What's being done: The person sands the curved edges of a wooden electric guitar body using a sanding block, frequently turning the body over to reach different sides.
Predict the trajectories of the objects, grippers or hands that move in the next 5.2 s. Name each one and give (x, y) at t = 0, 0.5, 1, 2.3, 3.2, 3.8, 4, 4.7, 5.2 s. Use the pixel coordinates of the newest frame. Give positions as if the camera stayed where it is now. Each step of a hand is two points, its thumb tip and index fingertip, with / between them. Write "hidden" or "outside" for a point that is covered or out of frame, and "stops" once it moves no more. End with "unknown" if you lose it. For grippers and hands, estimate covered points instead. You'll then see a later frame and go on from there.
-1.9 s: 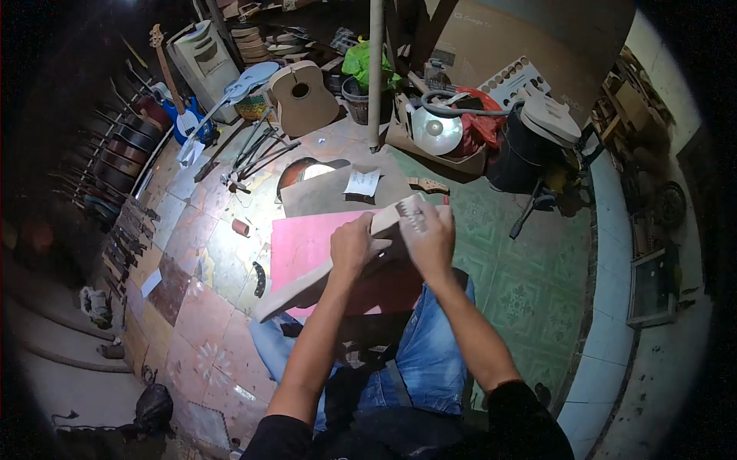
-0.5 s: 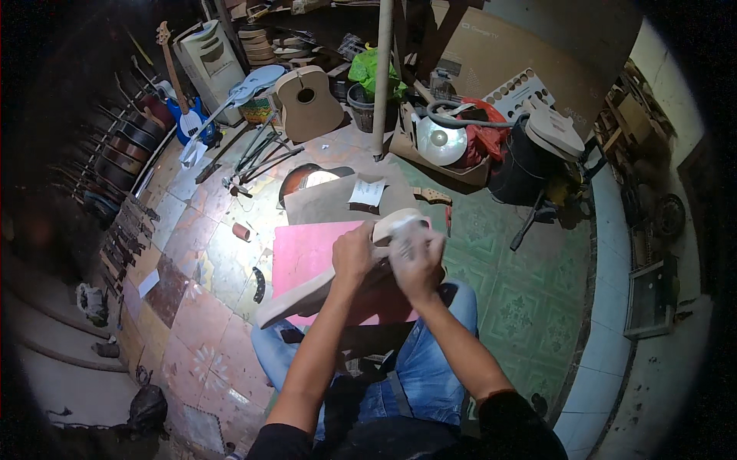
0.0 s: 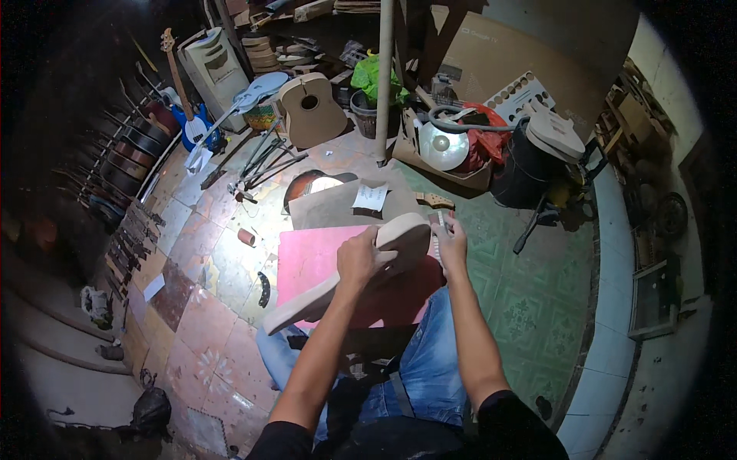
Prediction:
unfinished wooden electric guitar body: (355, 270) (370, 244) (367, 250) (375, 267) (393, 254) (392, 257) (383, 266) (399, 262) (392, 263)
sanding block with sandpaper: (441, 224) (425, 204) (419, 198) (407, 245) (448, 207) (447, 220) (422, 259) (459, 226) (401, 274)
left hand: (393, 254)/(379, 233) (356, 258)/(338, 237) (365, 263)/(350, 228) (379, 286)/(359, 260) (390, 272)/(373, 247) (390, 281)/(374, 254) (383, 283)/(367, 256) (388, 288)/(374, 260) (387, 288)/(370, 260)
right hand: (429, 227)/(440, 216) (422, 211)/(432, 185) (405, 206)/(415, 182) (409, 255)/(415, 223) (439, 219)/(444, 195) (431, 237)/(437, 212) (424, 255)/(428, 230) (441, 244)/(449, 219) (403, 272)/(409, 240)

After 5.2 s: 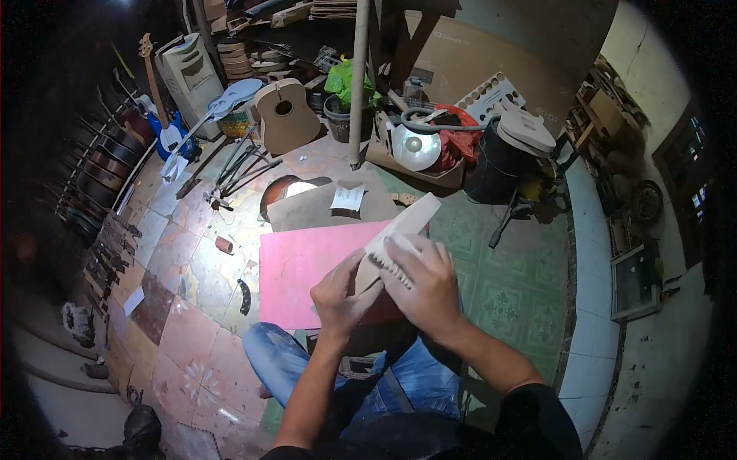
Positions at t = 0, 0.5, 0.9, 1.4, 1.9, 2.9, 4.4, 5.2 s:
unfinished wooden electric guitar body: (382, 253) (392, 252) (385, 254) (380, 254) (374, 247) (373, 243) (356, 226) (366, 230)
sanding block with sandpaper: (393, 262) (446, 203) (422, 220) (421, 222) (412, 221) (410, 216) (350, 226) (422, 186)
left hand: (378, 278)/(362, 250) (383, 275)/(367, 248) (385, 280)/(368, 253) (378, 279)/(360, 251) (374, 271)/(355, 244) (366, 268)/(347, 242) (336, 245)/(318, 225) (348, 247)/(329, 225)
right hand: (395, 261)/(399, 228) (423, 220)/(430, 197) (418, 232)/(426, 206) (404, 249)/(409, 220) (410, 226)/(415, 204) (407, 223)/(416, 201) (362, 221)/(372, 205) (399, 196)/(408, 178)

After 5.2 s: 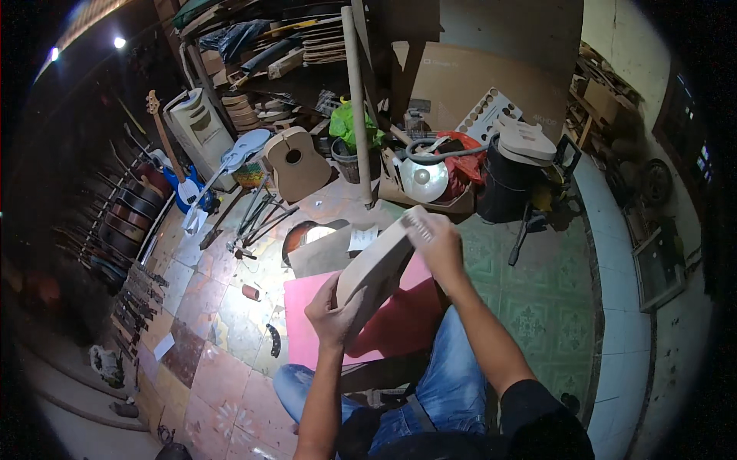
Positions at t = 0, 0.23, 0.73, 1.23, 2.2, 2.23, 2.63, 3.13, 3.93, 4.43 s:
unfinished wooden electric guitar body: (374, 274) (367, 280) (372, 277) (369, 275) (366, 272) (365, 273) (355, 282) (379, 282) (378, 282) (358, 298)
sanding block with sandpaper: (419, 227) (381, 270) (415, 234) (417, 211) (406, 211) (407, 212) (361, 266) (414, 225) (421, 213) (419, 240)
left hand: (359, 291)/(339, 273) (359, 294)/(339, 276) (357, 290)/(338, 271) (347, 286)/(329, 267) (351, 262)/(339, 252) (349, 267)/(337, 253) (344, 302)/(331, 277) (372, 310)/(356, 282) (367, 313)/(349, 289) (363, 307)/(347, 280)
right hand: (399, 239)/(405, 221) (383, 270)/(386, 244) (393, 247)/(403, 230) (409, 214)/(415, 199) (398, 215)/(405, 199) (399, 215)/(405, 200) (366, 271)/(369, 244) (401, 238)/(402, 223) (414, 218)/(417, 204) (413, 245)/(413, 233)

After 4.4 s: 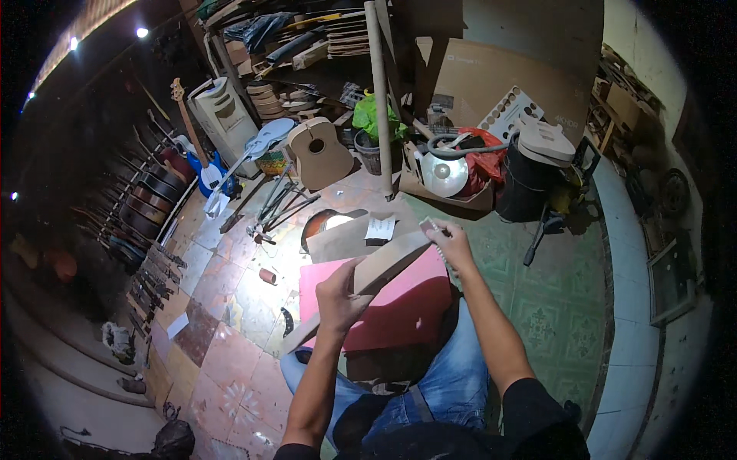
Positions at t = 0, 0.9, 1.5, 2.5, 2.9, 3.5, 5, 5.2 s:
unfinished wooden electric guitar body: (368, 279) (355, 311) stops
sanding block with sandpaper: (433, 229) (424, 284) (422, 283) (425, 265) (406, 286) (422, 278) (433, 281) (450, 281)
left hand: (373, 289)/(359, 261) (402, 301)/(391, 283) (402, 299)/(394, 282) (400, 297)/(391, 279) (401, 300)/(392, 276) (402, 305)/(394, 279) (404, 303)/(397, 280) (408, 301)/(396, 275)
right hand: (427, 233)/(428, 222) (420, 282)/(427, 270) (421, 278)/(428, 266) (410, 275)/(417, 264) (407, 278)/(414, 264) (412, 280)/(423, 266) (432, 270)/(431, 268) (455, 268)/(443, 271)

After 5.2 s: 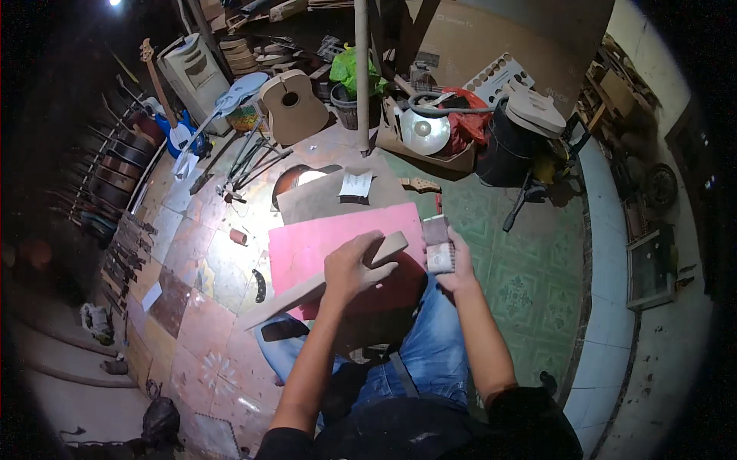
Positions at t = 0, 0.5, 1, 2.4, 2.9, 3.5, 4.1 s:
sanding block with sandpaper: (438, 244) (407, 278) (424, 241) (399, 225) (398, 225) (403, 228) (387, 247)
left hand: (393, 264)/(380, 235) (392, 272)/(390, 246) (379, 267)/(371, 238) (378, 254)/(367, 242) (381, 259)/(368, 240) (374, 266)/(363, 243) (374, 267)/(362, 240)
right hand: (444, 231)/(430, 233) (422, 258)/(398, 256) (414, 242)/(422, 229) (387, 240)/(393, 214) (389, 237)/(394, 215) (388, 242)/(394, 222) (387, 246)/(394, 227)

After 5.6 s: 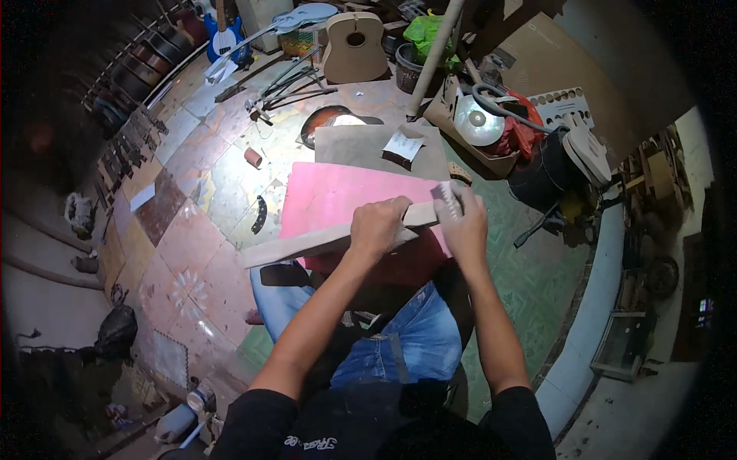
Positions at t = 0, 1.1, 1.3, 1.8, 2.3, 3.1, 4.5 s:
unfinished wooden electric guitar body: (348, 236) (347, 237) (347, 238) (343, 236) (344, 240) (345, 243) (359, 224)
sanding block with sandpaper: (447, 202) (448, 208) (441, 210) (420, 212) (421, 221) (424, 228) (443, 201)
left hand: (409, 222)/(402, 207) (410, 231)/(403, 207) (411, 230)/(404, 205) (408, 219)/(401, 198) (406, 224)/(401, 206) (402, 237)/(400, 210) (397, 221)/(393, 190)

